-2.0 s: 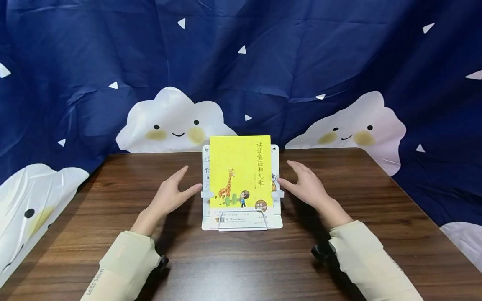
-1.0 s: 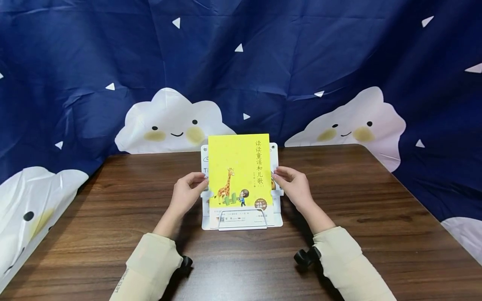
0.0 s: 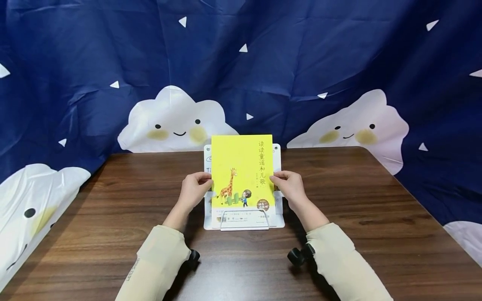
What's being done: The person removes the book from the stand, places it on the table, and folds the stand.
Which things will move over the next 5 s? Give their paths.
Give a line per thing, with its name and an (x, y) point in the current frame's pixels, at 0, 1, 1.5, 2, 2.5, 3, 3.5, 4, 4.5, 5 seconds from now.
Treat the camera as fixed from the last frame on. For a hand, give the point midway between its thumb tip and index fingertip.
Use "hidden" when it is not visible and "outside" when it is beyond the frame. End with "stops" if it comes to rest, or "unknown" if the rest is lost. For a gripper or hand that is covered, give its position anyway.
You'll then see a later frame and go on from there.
yellow children's book: (242, 181) (243, 181) (244, 171) (244, 165) (247, 155) (246, 147) (243, 142) (235, 141) (224, 152) (208, 164)
left hand: (218, 179) (217, 177) (217, 172) (218, 167) (219, 158) (217, 151) (214, 146) (205, 147) (194, 155) (178, 164)
right hand: (277, 176) (279, 175) (280, 168) (281, 163) (283, 154) (282, 147) (282, 141) (274, 138) (263, 144) (248, 153)

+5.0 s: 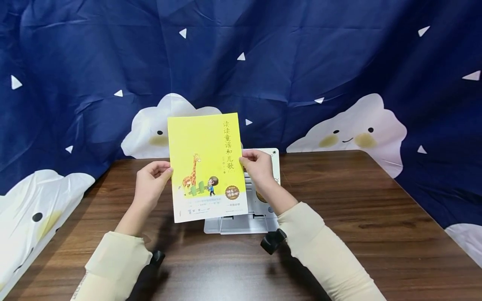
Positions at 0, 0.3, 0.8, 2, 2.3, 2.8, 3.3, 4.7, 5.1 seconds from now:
yellow children's book: (207, 167) (200, 174) (185, 185) (165, 211) (161, 215) (156, 218) (153, 221) (151, 225) (151, 225)
left hand: (178, 167) (171, 172) (155, 183) (140, 206) (136, 210) (133, 213) (131, 216) stops
right hand: (246, 157) (239, 162) (224, 171) (204, 198) (199, 203) (196, 207) (193, 211) (190, 214) (189, 215)

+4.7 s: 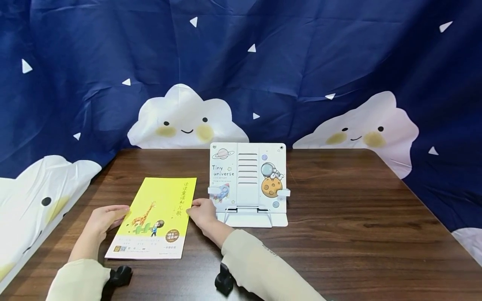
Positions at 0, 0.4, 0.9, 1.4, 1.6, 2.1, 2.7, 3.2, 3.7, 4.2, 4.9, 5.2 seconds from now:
left hand: (136, 209) (135, 209) (135, 203) (150, 185) (163, 180) (187, 173) (205, 175) (214, 176) (218, 178) (217, 179) (218, 186) (217, 189)
right hand: (194, 207) (194, 208) (195, 206) (205, 194) (215, 187) (245, 177) (281, 172) (291, 177) (288, 181) (288, 181) (287, 179) (286, 176)

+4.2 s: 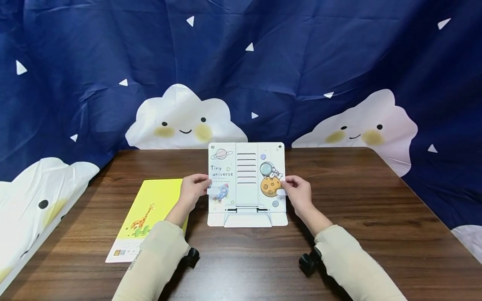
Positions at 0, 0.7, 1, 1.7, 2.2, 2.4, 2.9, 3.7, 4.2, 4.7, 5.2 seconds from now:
white space-themed folding book stand: (247, 184) (246, 185) (245, 186) (244, 189) (244, 190) (244, 191) (244, 193) (248, 197) (249, 197) stops
left hand: (216, 180) (217, 186) (216, 189) (219, 201) (221, 208) (224, 211) (228, 218) (243, 227) (248, 230) (256, 231) (262, 233)
right hand: (288, 181) (287, 178) (285, 175) (281, 171) (278, 169) (276, 169) (273, 168) (268, 167) (265, 167) (262, 167) (258, 167)

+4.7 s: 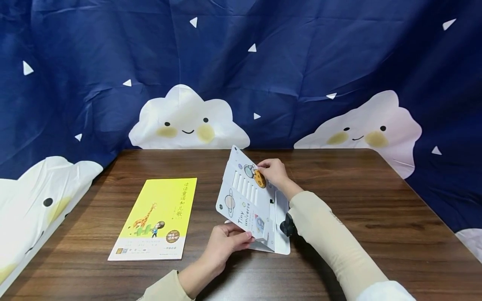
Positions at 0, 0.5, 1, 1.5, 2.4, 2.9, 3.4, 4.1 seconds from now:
left hand: (257, 232) (263, 234) (269, 234) (274, 235) (282, 235) (288, 234) (292, 233) (297, 232)
right hand: (264, 168) (260, 168) (256, 168) (254, 169) (253, 171) (250, 172) (248, 173) (245, 174)

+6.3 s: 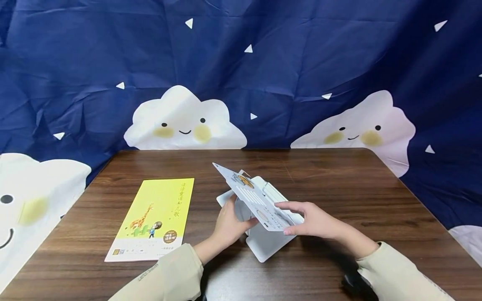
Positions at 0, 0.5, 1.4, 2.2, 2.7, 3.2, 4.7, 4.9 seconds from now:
white space-themed folding book stand: (258, 204) (258, 204) (262, 202) (265, 197) (266, 196) (267, 197) (266, 201) (264, 201)
left hand: (253, 205) (252, 205) (255, 207) (259, 205) (263, 212) (264, 214) (247, 184) (237, 172)
right hand: (285, 217) (284, 223) (288, 219) (293, 218) (294, 216) (296, 215) (294, 218) (292, 218)

